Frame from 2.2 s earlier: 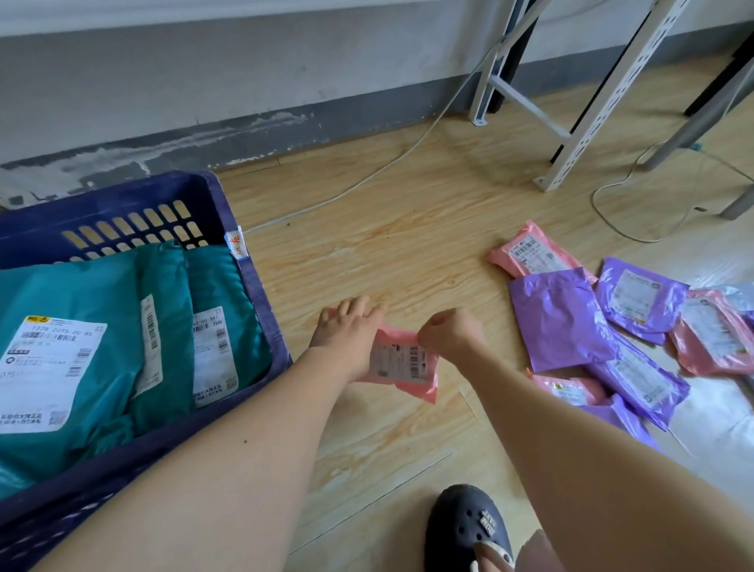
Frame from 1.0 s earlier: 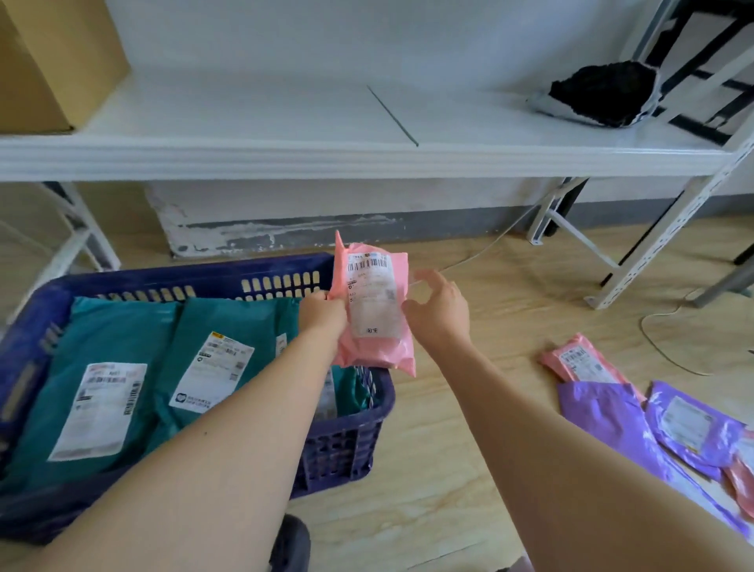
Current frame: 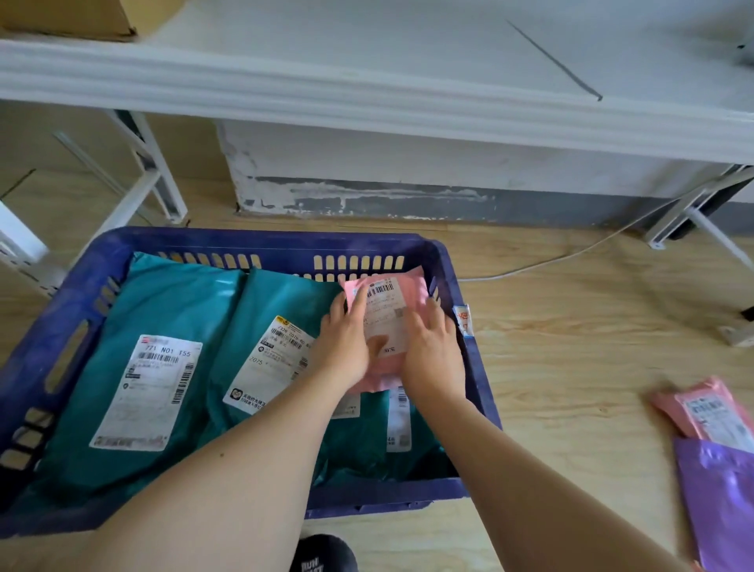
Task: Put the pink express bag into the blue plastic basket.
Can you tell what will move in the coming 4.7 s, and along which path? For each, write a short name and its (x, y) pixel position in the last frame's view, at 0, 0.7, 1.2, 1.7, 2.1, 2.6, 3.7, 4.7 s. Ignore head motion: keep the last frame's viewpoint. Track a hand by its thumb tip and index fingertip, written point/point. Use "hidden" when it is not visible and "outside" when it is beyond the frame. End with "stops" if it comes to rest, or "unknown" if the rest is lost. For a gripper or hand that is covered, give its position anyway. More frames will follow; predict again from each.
left hand: (382, 330)/(366, 277) (342, 381)/(299, 315) (319, 402)/(303, 324) (313, 446)/(322, 344) (326, 369)/(321, 342) (399, 299)/(405, 292) outside outside
right hand: (416, 344)/(408, 299) (364, 371)/(378, 319) (352, 378)/(365, 315) (395, 375)/(362, 322) (394, 362)/(368, 310) (472, 345)/(452, 314) outside outside

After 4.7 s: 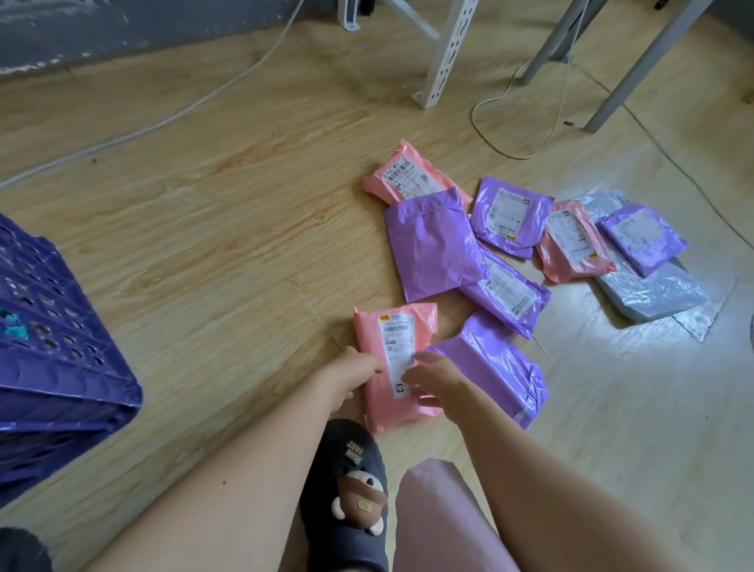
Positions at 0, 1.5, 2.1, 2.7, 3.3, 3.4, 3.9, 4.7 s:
pink express bag with yellow tag: (398, 363) outside outside outside outside outside outside outside
left hand: (383, 367)/(362, 354) outside outside outside outside outside outside outside
right hand: (406, 381)/(411, 356) outside outside outside outside outside outside outside

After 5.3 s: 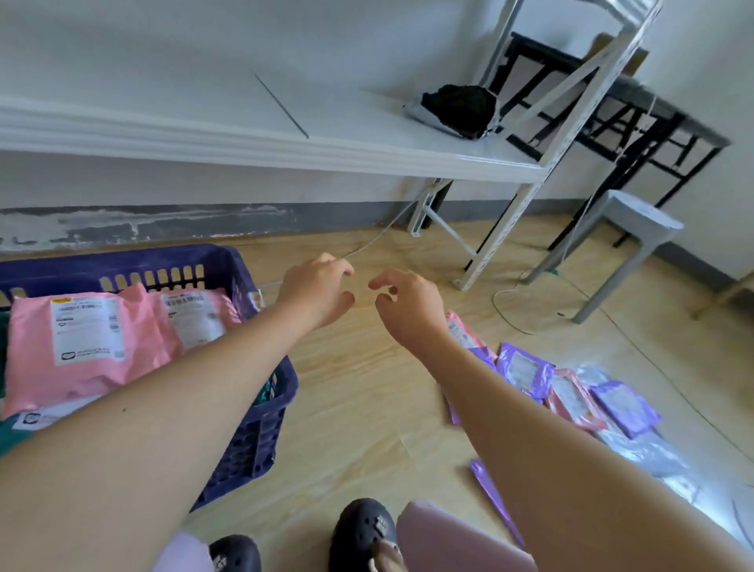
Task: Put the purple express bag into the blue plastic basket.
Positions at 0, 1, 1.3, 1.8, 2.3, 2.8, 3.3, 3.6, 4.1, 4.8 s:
purple express bag: (495, 498) (495, 498) (508, 505) (487, 480) (447, 430) (405, 403) (355, 342) (310, 309) (215, 312) (0, 284)
left hand: (353, 288)/(355, 265) (510, 445)/(523, 411) (501, 475)/(517, 439) (487, 464)/(504, 426) (468, 410)/(466, 403) (405, 368)/(405, 379) (351, 304)/(351, 324) (299, 253)/(303, 276) (195, 240)/(203, 236) outside
right hand: (385, 295)/(369, 283) (546, 500)/(538, 490) (556, 526)/(567, 518) (525, 509)/(528, 505) (498, 421)/(504, 429) (446, 415)/(445, 409) (403, 332)/(410, 295) (360, 294)/(371, 265) (242, 302)/(266, 294) (79, 315)/(98, 309)

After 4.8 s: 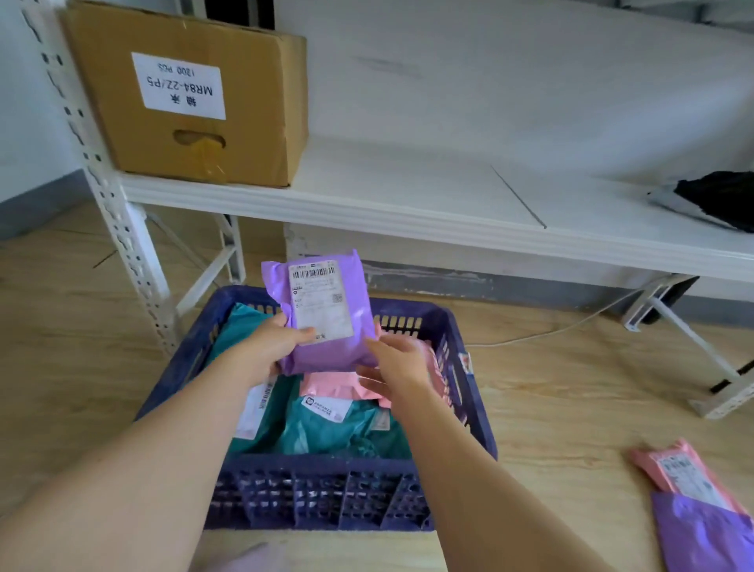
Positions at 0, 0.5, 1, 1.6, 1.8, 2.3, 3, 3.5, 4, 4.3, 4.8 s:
purple express bag: (320, 310) (257, 330) (265, 336) (262, 347) (261, 348) (275, 344) stops
left hand: (317, 334)/(310, 322) (239, 341)/(239, 338) (282, 360)/(271, 317) (292, 378)/(273, 342) (292, 378)/(272, 342) (293, 355)/(284, 322) (418, 346)/(425, 328) (591, 410)/(604, 374) (702, 464)/(723, 436) (724, 503)/outside (721, 550)/(738, 514)
right hand: (365, 344)/(370, 341) (294, 376)/(287, 358) (334, 355)/(324, 340) (322, 387)/(307, 356) (314, 387)/(305, 357) (322, 372)/(324, 347) (459, 359)/(458, 371) (602, 412)/(595, 418) outside outside outside

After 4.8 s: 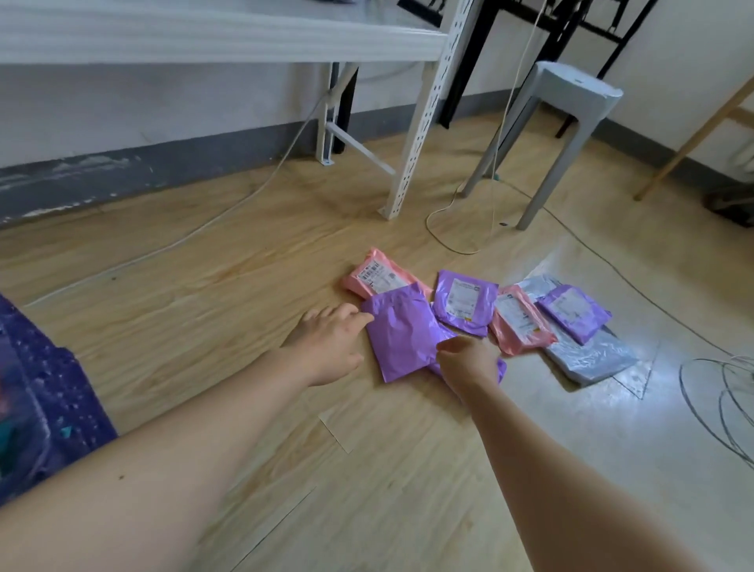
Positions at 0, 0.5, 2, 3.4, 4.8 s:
large purple express bag: (403, 331) (404, 333) (275, 310) outside outside
left hand: (364, 348)/(374, 305) (368, 352)/(367, 324) (226, 329)/(221, 291) outside outside
right hand: (448, 359)/(438, 364) (423, 351)/(435, 337) (342, 320)/(314, 314) outside outside

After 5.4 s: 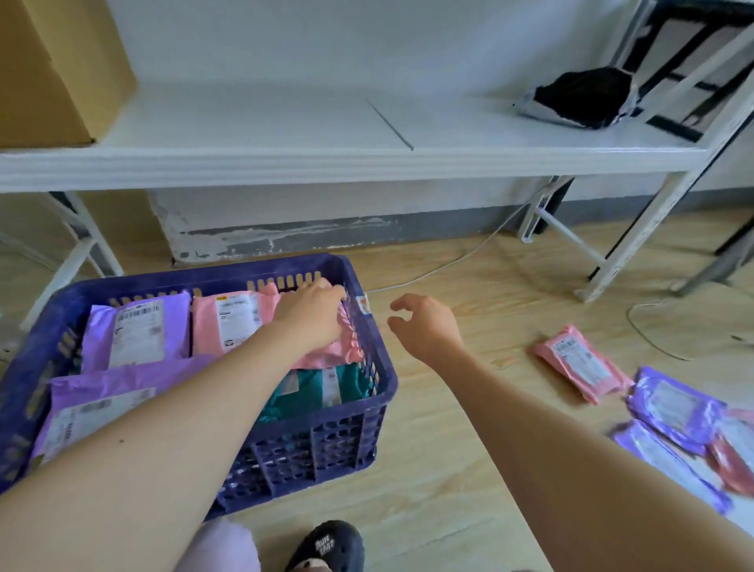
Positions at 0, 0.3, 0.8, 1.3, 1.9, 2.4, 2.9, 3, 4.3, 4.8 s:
narrow purple express bag: (672, 465) (672, 465) (672, 465) (672, 465) (679, 467) (623, 441) (575, 414) (565, 407) (273, 344) (270, 386)
left hand: (335, 319)/(341, 295) (443, 332)/(449, 300) (566, 394)/(573, 363) (603, 428)/(609, 403) (581, 441)/(587, 418) (583, 425)/(567, 409) (554, 400)/(556, 404) (539, 395)/(537, 386) (226, 354)/(232, 331) (227, 406)/(228, 379)
right hand: (393, 314)/(392, 300) (514, 325)/(506, 314) (637, 403)/(619, 393) (671, 481)/(660, 480) (644, 503)/(646, 495) (658, 463)/(651, 449) (612, 424)/(596, 414) (604, 418)/(587, 412) (327, 345)/(324, 319) (336, 369)/(322, 355)

